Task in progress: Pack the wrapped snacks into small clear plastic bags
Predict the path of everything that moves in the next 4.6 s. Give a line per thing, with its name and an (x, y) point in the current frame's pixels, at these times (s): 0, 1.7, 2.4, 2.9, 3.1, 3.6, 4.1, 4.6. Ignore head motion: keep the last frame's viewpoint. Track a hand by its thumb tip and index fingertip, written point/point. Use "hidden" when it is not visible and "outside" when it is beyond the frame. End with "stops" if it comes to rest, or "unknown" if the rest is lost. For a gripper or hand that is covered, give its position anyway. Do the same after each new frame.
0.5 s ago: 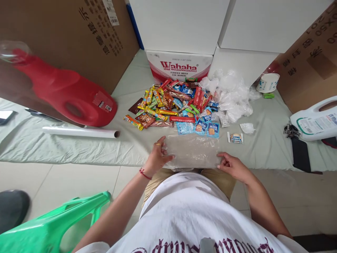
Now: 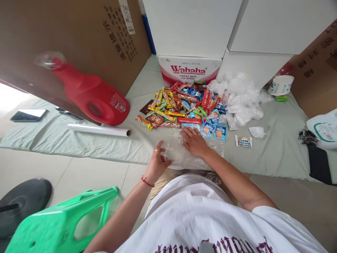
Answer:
clear plastic wrap: (191, 150) (177, 155) stops
red wrapped snack bars: (206, 100) hidden (190, 146) (190, 145) (189, 144) (188, 146) (188, 145) (192, 145)
left hand: (170, 161)/(162, 142) (182, 141)/(184, 132) (179, 140)/(184, 132) stops

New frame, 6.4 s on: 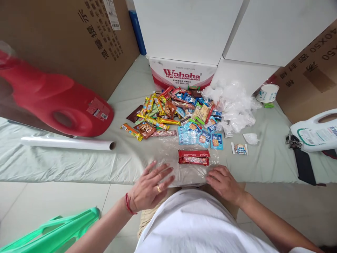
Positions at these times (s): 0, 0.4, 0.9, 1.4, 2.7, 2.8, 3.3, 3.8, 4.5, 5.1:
clear plastic wrap: (189, 167) (188, 159) (192, 155) (197, 155) (191, 161) (189, 164) (186, 177) (189, 175) (196, 161) (196, 159)
red wrapped snack bars: (194, 157) (194, 157) (194, 157) (197, 155) (191, 159) (190, 161) (187, 169) (190, 168) (196, 159) (195, 158)
left hand: (165, 185)/(175, 175) (162, 166)/(164, 167) (176, 158)/(182, 152) (191, 148)/(191, 153) (176, 159)/(181, 146) (173, 160)/(179, 154) (170, 193)/(177, 192) (184, 186)/(176, 187) unknown
right hand: (210, 181)/(204, 179) (214, 154)/(211, 156) (209, 150)/(210, 154) (211, 146)/(212, 149) (200, 170)/(194, 173) (200, 170)/(194, 173) (199, 167)/(191, 159) (198, 168)/(195, 175) (201, 165)/(195, 164) (200, 153)/(198, 154)

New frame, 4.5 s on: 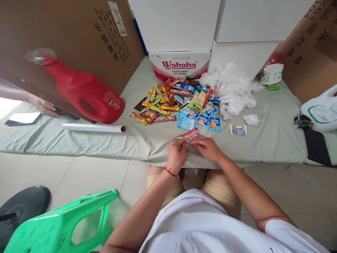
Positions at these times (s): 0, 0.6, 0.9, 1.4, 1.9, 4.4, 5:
clear plastic wrap: (190, 136) (191, 137) (190, 135) (190, 136) (192, 136) (278, 81) (278, 81)
red wrapped snack bars: (190, 136) (191, 137) (189, 135) (189, 137) (192, 136) (278, 81) (278, 81)
right hand: (196, 142)/(191, 142) (195, 132)/(194, 134) (191, 144)/(186, 139) (204, 140)/(196, 133) (196, 148)/(187, 141) (248, 92)/(249, 95) (189, 119)/(194, 125)

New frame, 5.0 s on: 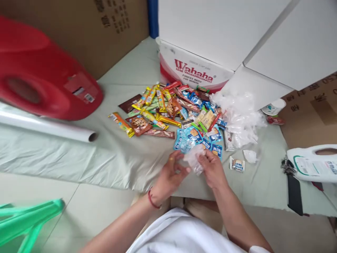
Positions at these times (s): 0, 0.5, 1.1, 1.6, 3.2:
clear plastic wrap: (194, 158) (182, 169) (187, 178) (189, 188) (170, 195)
right hand: (198, 154)/(199, 158) (188, 181)/(190, 179) (203, 186)/(203, 183) (204, 184)/(203, 182) (208, 168)/(206, 160)

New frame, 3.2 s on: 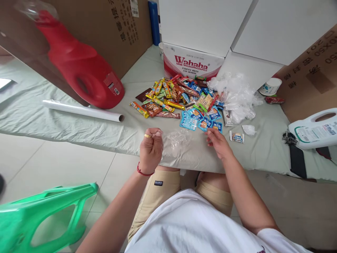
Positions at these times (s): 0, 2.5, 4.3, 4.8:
clear plastic wrap: (178, 142) (189, 140) (196, 152) (196, 152)
green-edged cracker packet: (204, 103) (204, 103) hidden (216, 102)
left hand: (160, 132)/(161, 136) (184, 135)/(179, 142) (182, 140)/(183, 131) (182, 139)/(184, 131)

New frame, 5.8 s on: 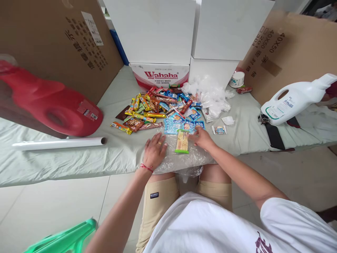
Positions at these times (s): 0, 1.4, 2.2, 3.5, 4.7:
clear plastic wrap: (182, 156) (171, 147) (173, 149) (175, 147) (187, 139)
long brown snack stick packet: (152, 126) (152, 126) (150, 136) stops
left hand: (165, 143)/(165, 136) (154, 160)/(155, 165) (156, 155)/(148, 154) (159, 145)/(153, 147) (181, 146)/(185, 141)
right hand: (187, 135)/(192, 130) (195, 125)/(194, 126) (167, 131)/(159, 127) (181, 155)/(170, 152) (191, 131)/(193, 133)

